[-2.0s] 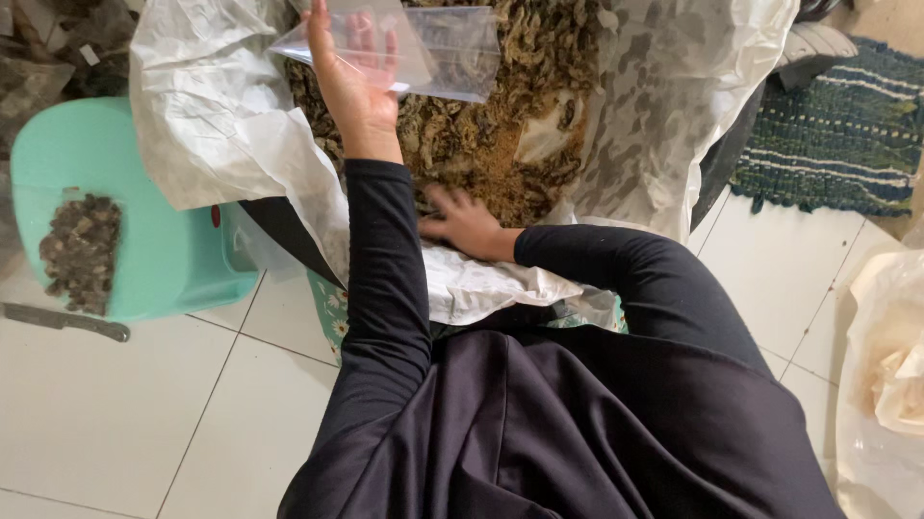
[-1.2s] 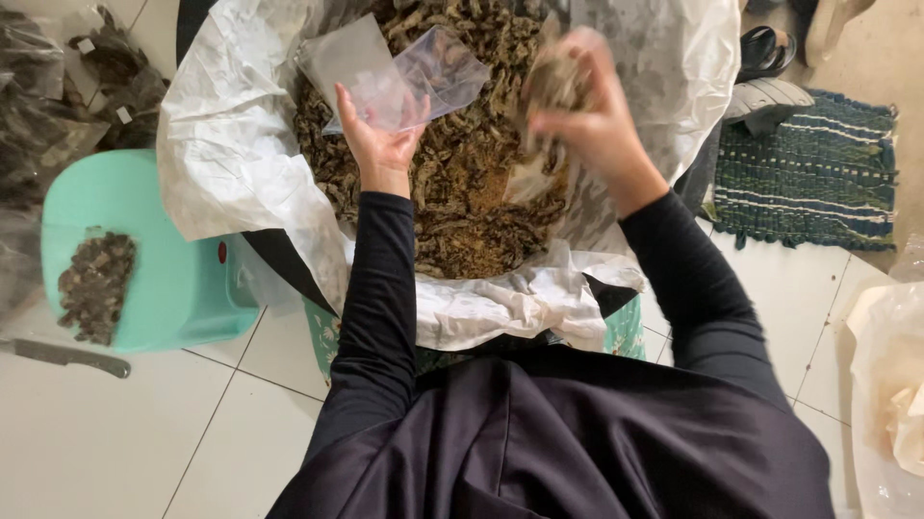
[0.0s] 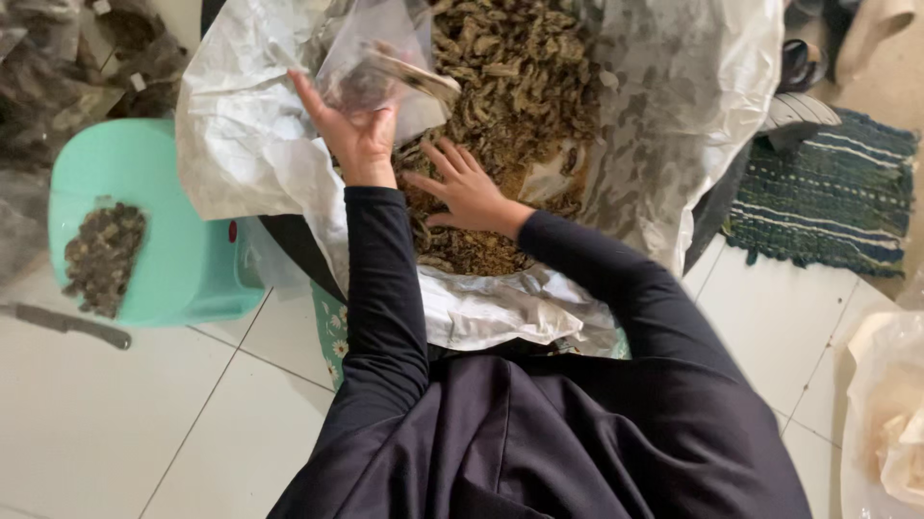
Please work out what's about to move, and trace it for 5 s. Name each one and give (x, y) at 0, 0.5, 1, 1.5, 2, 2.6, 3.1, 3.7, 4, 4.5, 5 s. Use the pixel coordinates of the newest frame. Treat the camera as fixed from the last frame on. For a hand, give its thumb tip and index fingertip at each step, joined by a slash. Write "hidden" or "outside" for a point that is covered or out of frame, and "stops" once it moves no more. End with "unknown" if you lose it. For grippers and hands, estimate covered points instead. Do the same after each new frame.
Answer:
clear plastic bag: (378, 66) (380, 73) (415, 57) (409, 61) (407, 61) (412, 63) (414, 62) (425, 61) (431, 64) (435, 66) (387, 64)
left hand: (287, 70)/(342, 31) (294, 81)/(346, 54) (329, 71)/(374, 49) (325, 69)/(372, 50) (325, 70)/(366, 53) (326, 67)/(362, 42) (329, 68)/(359, 44) (337, 68)/(373, 45) (342, 68)/(374, 50) (344, 67)/(379, 50) (302, 74)/(330, 51)
right hand: (428, 211)/(411, 163) (448, 263)/(433, 262) (560, 113)/(571, 72) (543, 118)/(532, 89) (535, 119)/(525, 87) (536, 99)/(529, 98) (500, 163)/(491, 131) (457, 153)/(479, 139) (471, 154)/(487, 151) (469, 157)/(468, 147) (423, 203)/(416, 164)

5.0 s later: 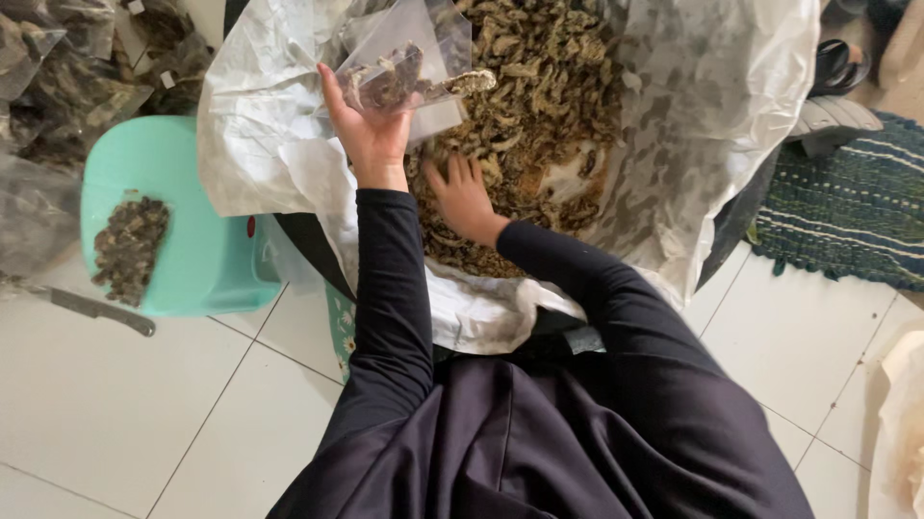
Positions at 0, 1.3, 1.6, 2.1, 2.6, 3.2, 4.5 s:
clear plastic bag: (404, 65) (428, 55) (460, 60) (465, 58) (470, 57) (427, 84) (431, 80)
left hand: (320, 75)/(349, 51) (345, 76)/(387, 47) (373, 72)/(418, 45) (383, 81)/(430, 59) (386, 87)/(424, 71) (367, 88)/(404, 44) (380, 69)/(408, 51)
right hand: (438, 203)/(431, 164) (499, 199)/(488, 182) (578, 30)/outside (516, 7)/outside (536, 66)/(524, 20) (489, 134)/(485, 108) (504, 111)/(479, 116)

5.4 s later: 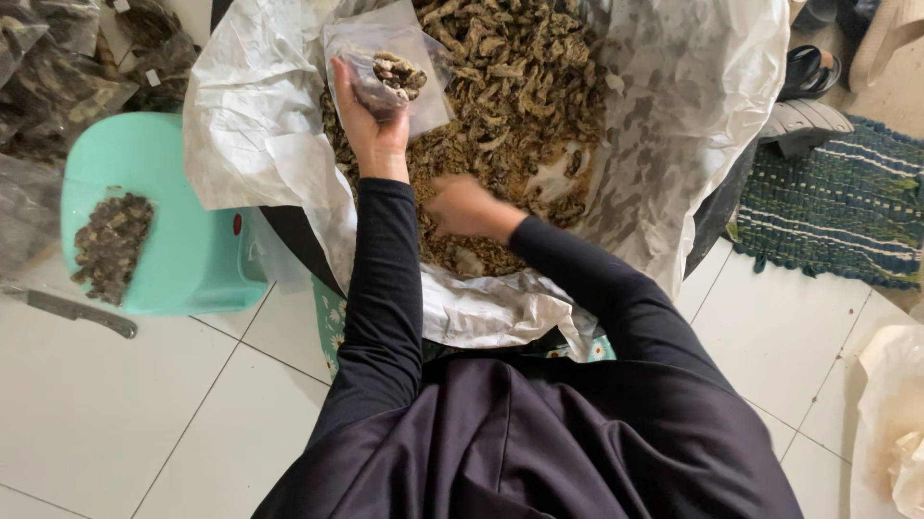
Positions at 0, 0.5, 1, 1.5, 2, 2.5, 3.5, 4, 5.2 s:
clear plastic bag: (390, 79) (397, 75) (443, 73) (411, 73) (415, 77) (486, 97) hidden hidden hidden
clear plastic bag: hidden hidden hidden hidden hidden hidden hidden (395, 61) (490, 62)
left hand: (330, 59)/(346, 50) (338, 61)/(355, 54) (400, 59)/(425, 47) (361, 58)/(369, 48) (365, 63)/(379, 58) (448, 71)/(467, 75) (440, 96)/(435, 93) (430, 102)/(426, 105) (544, 126)/(556, 80)
right hand: (435, 231)/(427, 216) (460, 160)/(446, 170) (465, 77)/(475, 75) (505, 124)/(502, 109) (528, 150)/(525, 139) (550, 97)/(546, 92) (644, 59)/(640, 59) (588, 84)/(589, 78) (546, 106)/(537, 50)

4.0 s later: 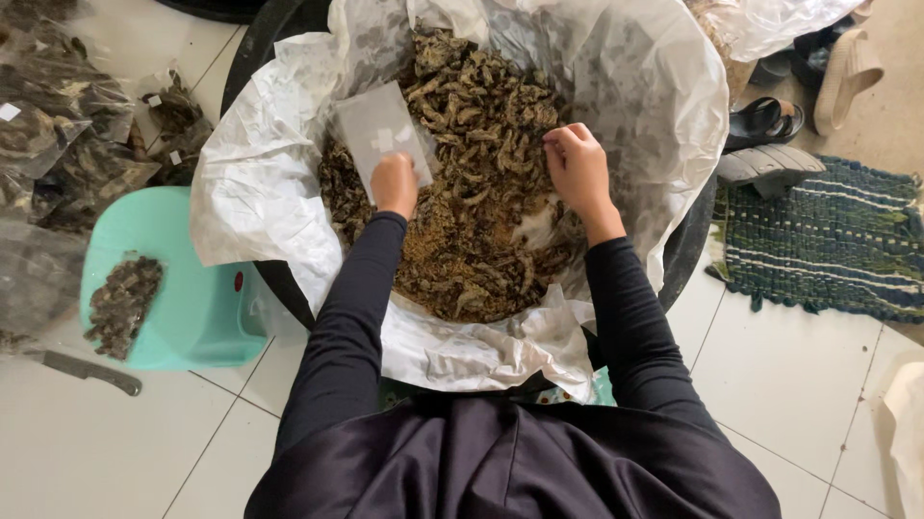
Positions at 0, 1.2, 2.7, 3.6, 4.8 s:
clear plastic bag: (381, 133) (455, 128) (375, 152) (434, 138) (414, 130)
left hand: (414, 165)/(410, 167) (511, 179)/(515, 139) (300, 118)/(296, 118) (367, 140)/(387, 146) (350, 142)/(386, 118)
right hand: (547, 141)/(547, 137) (506, 161)/(497, 116) (430, 159)/(432, 130) (525, 91)/(535, 64) (420, 139)/(421, 109)

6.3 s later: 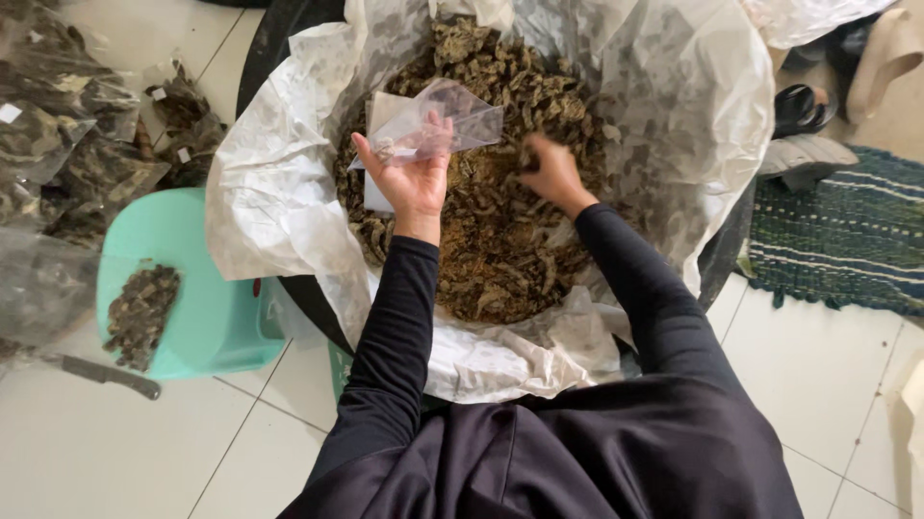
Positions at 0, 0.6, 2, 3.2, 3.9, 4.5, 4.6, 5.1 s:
clear plastic bag: (433, 127) (448, 130) (424, 134) (446, 134) (446, 102) (455, 122) (449, 116) (462, 130)
left hand: (354, 139)/(403, 108) (383, 143)/(429, 122) (357, 137)/(384, 121) (389, 149)/(411, 124) (402, 140)/(419, 122) (404, 135)/(434, 112) (399, 137)/(429, 111) (420, 130)/(461, 109)
right hand: (521, 172)/(519, 145) (497, 84)/(539, 46) (510, 162)/(558, 163) (484, 150)/(477, 97) (530, 99)/(550, 88) (477, 141)/(500, 112) (494, 137)/(526, 99) (505, 158)/(494, 142)

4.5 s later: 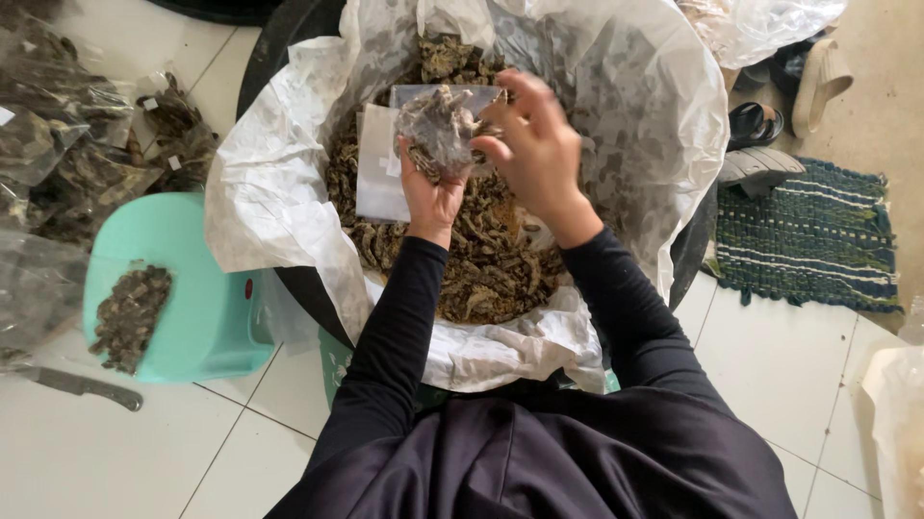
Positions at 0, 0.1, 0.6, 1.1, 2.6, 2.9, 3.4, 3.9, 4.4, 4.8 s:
clear plastic bag: (445, 127) (440, 121) (455, 127) (451, 127) (443, 124) (447, 130) (449, 129) (561, 124) (613, 154) (557, 154)
left hand: (397, 138)/(425, 117) (393, 140)/(420, 116) (415, 130)/(452, 111) (398, 139)/(432, 113) (416, 132)/(439, 112) (421, 143)/(449, 123) (421, 140)/(449, 129) (494, 162)/(493, 185) (481, 191)/(454, 165) (518, 194)/(522, 198)
right hand: (469, 136)/(490, 109) (485, 132)/(513, 97) (496, 149)/(485, 134) (515, 131)/(512, 113) (481, 165)/(473, 143) (457, 181)/(459, 166) (489, 156)/(489, 152) (605, 94)/(603, 96) (624, 157)/(619, 155) (612, 164)/(607, 163)

